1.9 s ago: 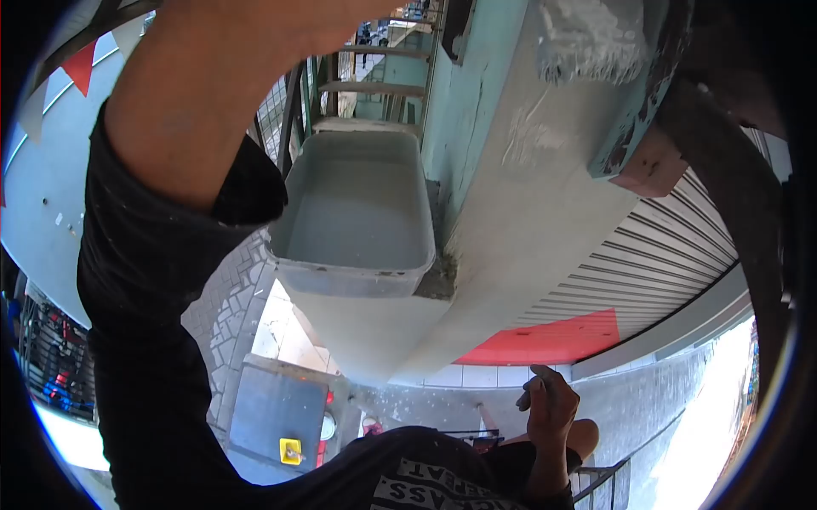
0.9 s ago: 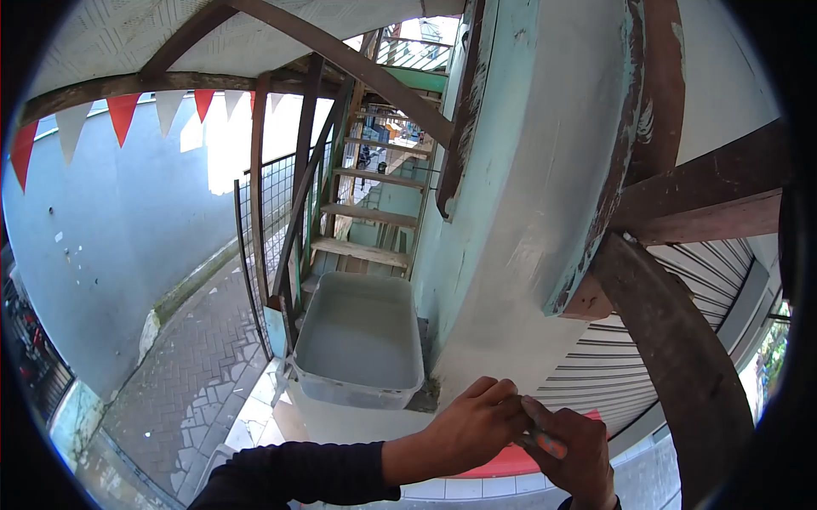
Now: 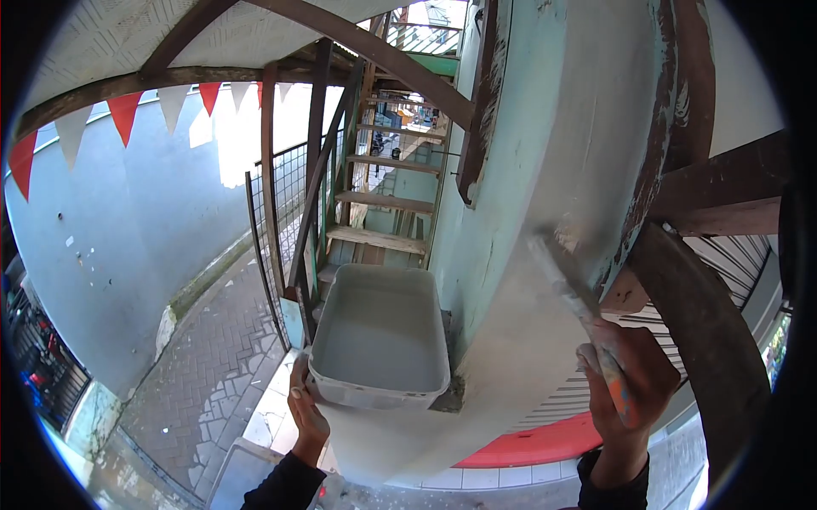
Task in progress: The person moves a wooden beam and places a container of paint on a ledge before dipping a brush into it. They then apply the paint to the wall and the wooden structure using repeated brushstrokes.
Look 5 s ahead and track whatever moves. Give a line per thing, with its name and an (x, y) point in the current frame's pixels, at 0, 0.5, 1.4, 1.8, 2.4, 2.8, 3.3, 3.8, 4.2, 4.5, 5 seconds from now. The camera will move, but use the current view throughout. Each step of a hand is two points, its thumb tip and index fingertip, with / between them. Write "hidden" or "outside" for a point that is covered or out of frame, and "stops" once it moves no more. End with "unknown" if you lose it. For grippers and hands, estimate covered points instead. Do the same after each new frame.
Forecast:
paintbrush with orange-tipped handle: (581, 310) (533, 384) (667, 91) (642, 22) (529, 395) (570, 333) (499, 413) (599, 305) (608, 237) (638, 221) (643, 119)
left hand: (295, 390)/(303, 355) (304, 381)/(317, 360) (304, 376)/(314, 363) (306, 375)/(317, 362) (307, 374)/(320, 363) stops
right hand: (579, 350)/(600, 320) (523, 420)/(535, 398) (674, 104)/(687, 101) (646, 35)/(660, 36) (521, 421)/(531, 407) (564, 357)/(577, 341) (495, 434)/(505, 417) (573, 352)/(606, 325) (574, 280)/(612, 255) (603, 261)/(632, 237) (613, 137)/(643, 119)

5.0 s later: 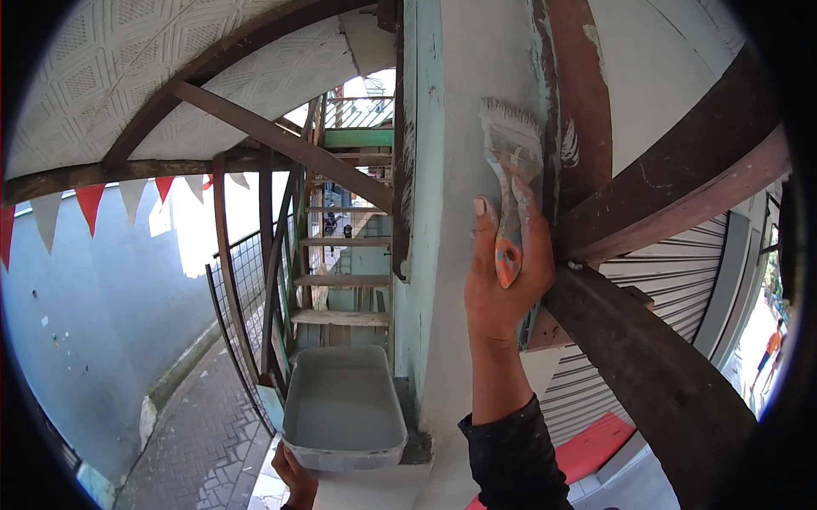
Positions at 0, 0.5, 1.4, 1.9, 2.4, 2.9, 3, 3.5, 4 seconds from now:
paintbrush with orange-tipped handle: (513, 185) (513, 290) (474, 458) (494, 399) (472, 461) (465, 429) (468, 439) (469, 444) (485, 430)
right hand: (486, 210)/(513, 184) (492, 321)/(520, 299) (476, 473)/(484, 461) (488, 429)/(500, 410) (478, 477)/(484, 463) (467, 445)/(475, 431) (469, 450)/(475, 437) (469, 450)/(473, 439) (488, 451)/(494, 429)

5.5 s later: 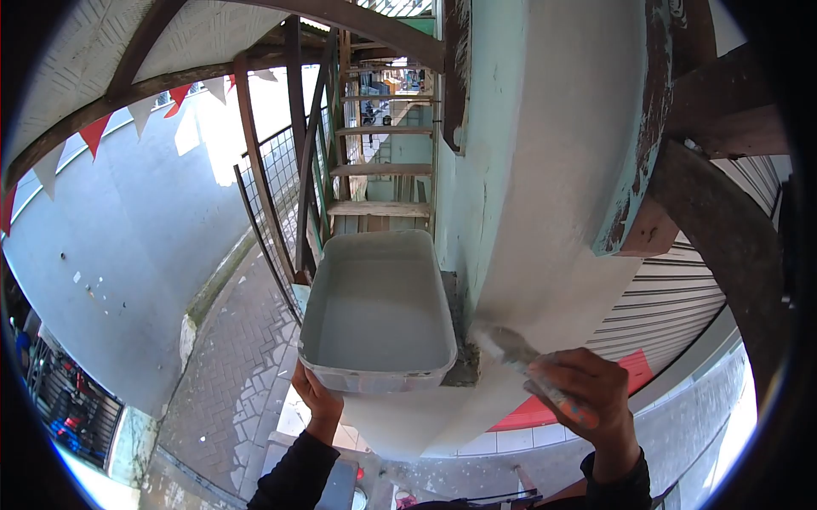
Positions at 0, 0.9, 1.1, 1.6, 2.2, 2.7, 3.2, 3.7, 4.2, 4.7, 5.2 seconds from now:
paintbrush with orange-tipped handle: (534, 370) (519, 373) (555, 304) (524, 339) (637, 71) (559, 342) (538, 351) (581, 343) (557, 363) (581, 277) (581, 323)
right hand: (546, 393)/(534, 365) (533, 413)/(519, 378) (558, 342)/(556, 299) (522, 403)/(517, 363) (643, 120)/(650, 61) (556, 376)/(561, 361) (533, 381)/(535, 372) (581, 367)/(587, 346) (553, 396)/(559, 385) (559, 323)/(568, 306) (562, 362)/(569, 351)

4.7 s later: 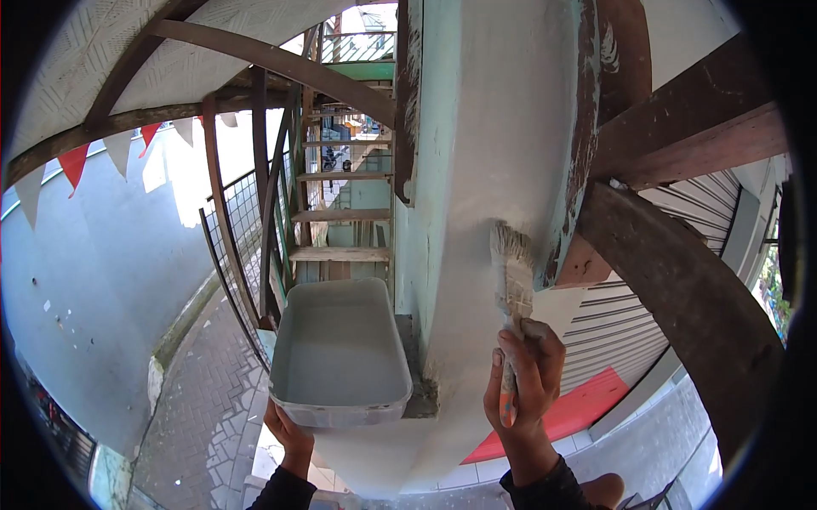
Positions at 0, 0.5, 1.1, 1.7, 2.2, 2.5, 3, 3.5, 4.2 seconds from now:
paintbrush with orange-tipped handle: (514, 312) (519, 351) (511, 315) (503, 321) (499, 367) (519, 296) (536, 25) outside (554, 72)
right hand: (499, 353)/(503, 338) (506, 386)/(509, 376) (487, 376)/(488, 346) (483, 357)/(484, 346) (477, 405)/(486, 391) (475, 370)/(500, 339) (503, 53)/(527, 17) (500, 15)/outside (519, 96)/(549, 61)

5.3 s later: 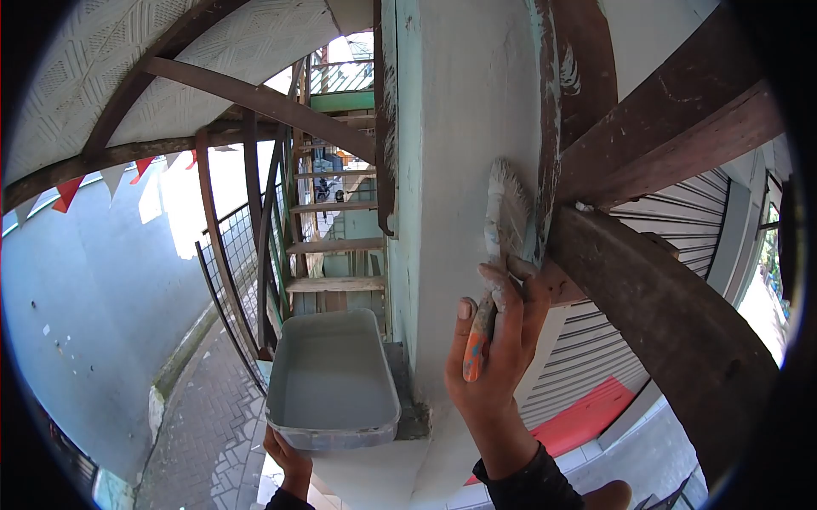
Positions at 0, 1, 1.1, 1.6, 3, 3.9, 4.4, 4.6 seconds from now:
paintbrush with orange-tipped handle: (495, 261) (481, 406) (476, 406) (477, 387) (459, 417) (488, 385) (492, 427) (523, 402)
right hand: (468, 303)/(487, 270) (469, 448)/(474, 436) (470, 448)/(476, 438) (475, 421)/(481, 407) (463, 426)/(467, 417) (490, 407)/(495, 392) (503, 439)/(506, 431) (547, 407)/(544, 395)

